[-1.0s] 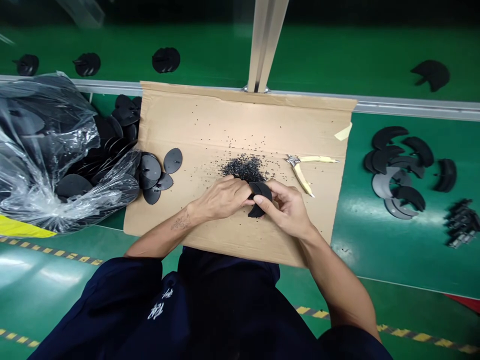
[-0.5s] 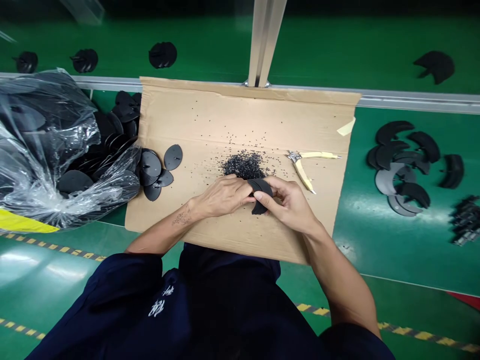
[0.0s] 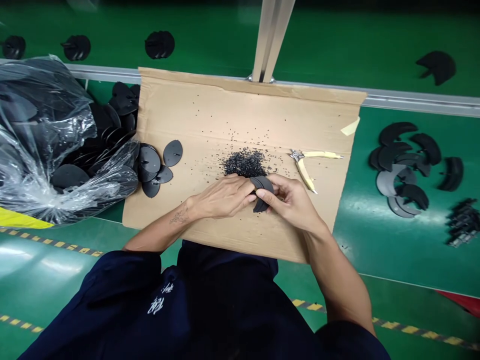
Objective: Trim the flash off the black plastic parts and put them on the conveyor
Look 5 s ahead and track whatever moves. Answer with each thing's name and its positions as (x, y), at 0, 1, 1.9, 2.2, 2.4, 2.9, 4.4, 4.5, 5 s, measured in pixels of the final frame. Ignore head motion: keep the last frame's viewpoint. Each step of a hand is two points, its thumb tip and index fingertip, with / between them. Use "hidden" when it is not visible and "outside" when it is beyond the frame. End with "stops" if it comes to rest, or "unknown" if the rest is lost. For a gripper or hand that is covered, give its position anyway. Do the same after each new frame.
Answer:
black crescent plastic part with stem: (262, 192) (261, 187) (260, 188) (260, 188) (262, 188) (264, 188) (258, 233) (259, 235) (256, 210)
left hand: (255, 195)/(253, 192) (256, 191)/(254, 188) (256, 193)/(243, 193) (253, 194)/(244, 194) (255, 193)/(248, 193) (256, 188)/(253, 189) (276, 228)/(270, 223) (282, 224)/(274, 221) (269, 209)/(271, 186)
right hand: (253, 192)/(262, 195) (255, 183)/(258, 185) (255, 186)/(259, 187) (253, 188)/(258, 189) (255, 187)/(258, 187) (260, 185)/(257, 184) (448, 213)/(433, 205) (454, 211)/(438, 202) (294, 194)/(308, 159)

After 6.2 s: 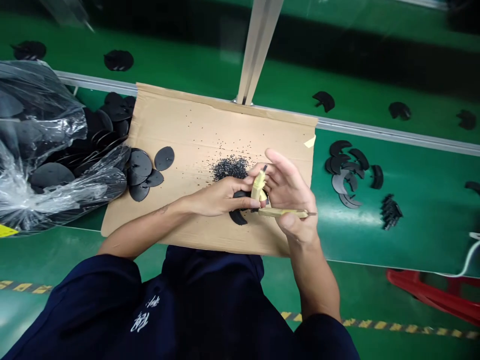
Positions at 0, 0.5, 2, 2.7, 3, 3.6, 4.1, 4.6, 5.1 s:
yellow-handled cutting pliers: (269, 203) (282, 213) (265, 221) stops
left hand: (270, 203)/(266, 206) (239, 208)/(236, 211) (243, 211)/(236, 212) (244, 210)/(240, 210) (244, 211)/(248, 197) (247, 212)/(247, 199) (250, 209)/(240, 211) (246, 210)/(237, 209) (250, 209)/(237, 211)
right hand: (281, 217)/(262, 148) (326, 185)/(305, 203) (299, 214)/(284, 222) (293, 219)/(279, 224) (293, 216)/(279, 221) (292, 219)/(278, 223) (290, 220)/(278, 224) (292, 222)/(279, 224) (295, 220)/(283, 224)

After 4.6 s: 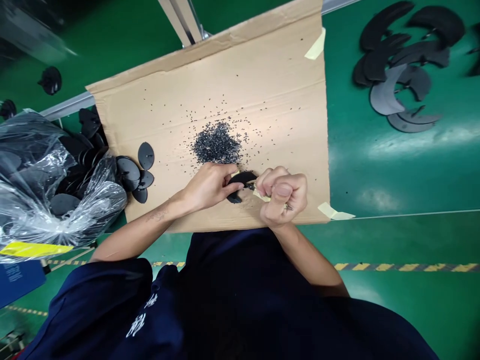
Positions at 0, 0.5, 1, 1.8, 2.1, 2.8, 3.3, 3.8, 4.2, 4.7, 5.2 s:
right hand: (281, 186)/(270, 192) (285, 181)/(275, 190) (286, 179)/(275, 190) (303, 175)/(282, 188) (293, 181)/(277, 189) (301, 180)/(280, 188) (293, 179)/(279, 187) (290, 181)/(276, 185) (290, 181)/(275, 185) (288, 184)/(267, 168) (287, 181)/(265, 168)

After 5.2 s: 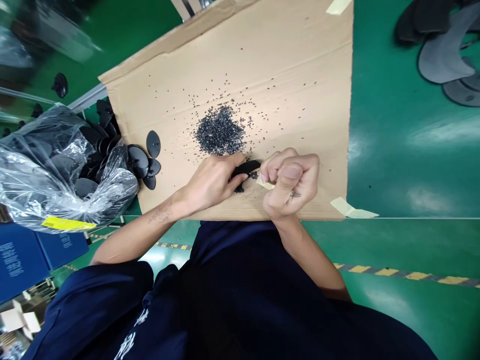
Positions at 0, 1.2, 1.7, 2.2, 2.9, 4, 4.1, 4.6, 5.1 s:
black crescent plastic part with stem: (244, 171) (238, 176) (218, 174) (177, 132) (195, 131) (200, 150) (199, 147) (199, 147) (197, 137)
yellow-handled cutting pliers: (265, 182) (276, 182) (315, 155) (339, 152) stops
left hand: (242, 173)/(236, 174) (249, 175)/(225, 169) (222, 171)/(209, 169) (184, 146)/(175, 149) (196, 131)/(207, 127) (195, 144)/(202, 146) (187, 139)/(200, 142) (190, 141)/(198, 145) (195, 134)/(197, 140)
right hand: (288, 169)/(266, 155) (364, 160)/(323, 177) (255, 175)/(264, 140) (184, 142)/(181, 138) (197, 145)/(200, 135) (196, 130)/(210, 134) (200, 136)/(208, 116) (210, 150)/(198, 141) (218, 120)/(220, 117)

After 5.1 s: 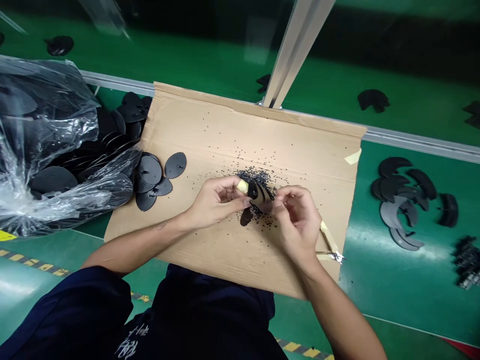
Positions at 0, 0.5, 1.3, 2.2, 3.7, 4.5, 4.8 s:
black crescent plastic part with stem: (252, 200) (260, 206) (264, 208) (282, 198) (288, 191) (282, 203) (283, 205)
black oval plastic disc: (175, 165) (175, 165) (175, 165) (175, 165) (175, 165) (258, 195) (258, 197)
black ribbed fan-shaped part with stem: (264, 83) (264, 83) (264, 83) (265, 82) (287, 139) stops
left hand: (257, 201)/(245, 199) (260, 206)/(255, 201) (255, 200)/(258, 198) (267, 78)/(267, 71) (200, 130)/(197, 133) (261, 182)/(274, 187) (247, 183)/(272, 192)
right hand: (276, 196)/(275, 191) (261, 207)/(272, 225) (264, 207)/(272, 207) (287, 197)/(277, 202) (291, 186)/(287, 191) (277, 204)/(274, 201) (277, 204)/(268, 197)

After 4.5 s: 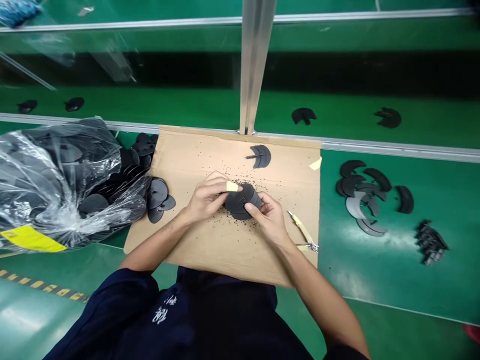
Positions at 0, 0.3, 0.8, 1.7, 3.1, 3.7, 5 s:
black crescent plastic part with stem: (251, 203) (252, 204) (247, 210) (238, 212) (239, 213) (237, 219) (236, 228)
black oval plastic disc: (238, 200) (238, 201) (235, 206) (231, 211) (233, 213) (233, 221) (231, 230)
left hand: (234, 190)/(243, 192) (226, 191)/(243, 196) (228, 199)/(241, 196) (240, 218)/(244, 200) (223, 215)/(246, 208) (237, 219)/(241, 213) (233, 229)/(239, 229)
right hand: (244, 203)/(249, 203) (244, 204)/(245, 201) (240, 206)/(239, 206) (240, 215)/(236, 214) (235, 218)/(236, 215) (237, 217)/(234, 208) (236, 228)/(236, 224)

